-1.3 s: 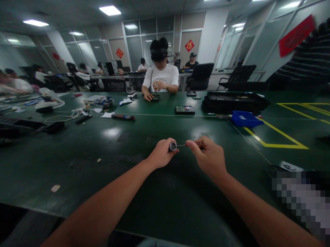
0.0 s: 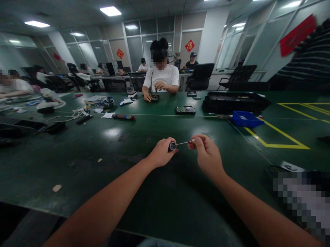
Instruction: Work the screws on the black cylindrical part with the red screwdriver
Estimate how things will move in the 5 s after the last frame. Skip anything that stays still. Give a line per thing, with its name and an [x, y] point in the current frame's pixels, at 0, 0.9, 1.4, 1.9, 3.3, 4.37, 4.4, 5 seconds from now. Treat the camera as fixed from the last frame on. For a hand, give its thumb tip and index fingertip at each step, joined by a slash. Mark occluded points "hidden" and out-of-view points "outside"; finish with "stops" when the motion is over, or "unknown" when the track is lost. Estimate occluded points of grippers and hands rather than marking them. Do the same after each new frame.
right hand: [197, 137]/[192, 138] [186, 144]/[189, 147] [190, 144]/[187, 146] [199, 134]/[193, 139] [199, 134]/[194, 138] [188, 145]/[188, 143] [188, 146]/[187, 144] [198, 135]/[195, 140]

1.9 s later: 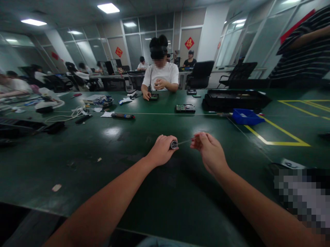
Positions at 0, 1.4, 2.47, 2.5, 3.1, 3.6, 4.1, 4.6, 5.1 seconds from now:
right hand: [199, 132]/[193, 137] [199, 132]/[194, 136] [188, 144]/[187, 142] [188, 144]/[187, 142] [198, 133]/[194, 138] [193, 138]/[191, 140] [196, 138]/[194, 138] [194, 138]/[192, 139] [194, 139]/[191, 140]

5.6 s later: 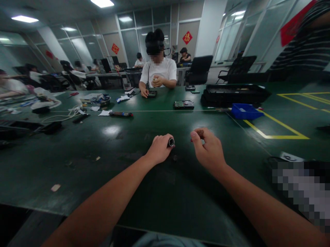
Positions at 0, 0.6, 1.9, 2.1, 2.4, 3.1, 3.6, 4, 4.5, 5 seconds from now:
red screwdriver: [193, 139] [181, 154] [185, 147] [187, 145] [194, 140] [188, 138] [189, 139] stops
small round end cap: [175, 158] [174, 158] [176, 146] [177, 146] [174, 144] [171, 141] stops
left hand: [173, 145]/[174, 142] [172, 144]/[172, 140] [178, 149]/[180, 146] [178, 151]/[181, 146] [179, 148]/[179, 144] [177, 145]/[176, 142] stops
right hand: [193, 132]/[192, 135] [174, 156]/[175, 157] [179, 144]/[178, 147] [179, 145]/[180, 143] [186, 137]/[183, 135] [192, 134]/[191, 132] [189, 135]/[189, 135] [185, 138]/[194, 145] [184, 142]/[186, 140] [185, 141]/[184, 136]

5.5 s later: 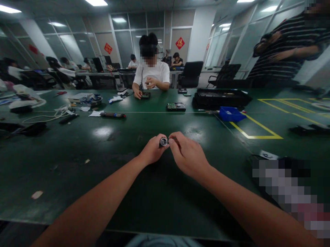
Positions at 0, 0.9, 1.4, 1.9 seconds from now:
right hand: [170, 140]/[169, 141] [176, 137]/[173, 136] [176, 137]/[174, 140] [179, 137]/[177, 134]

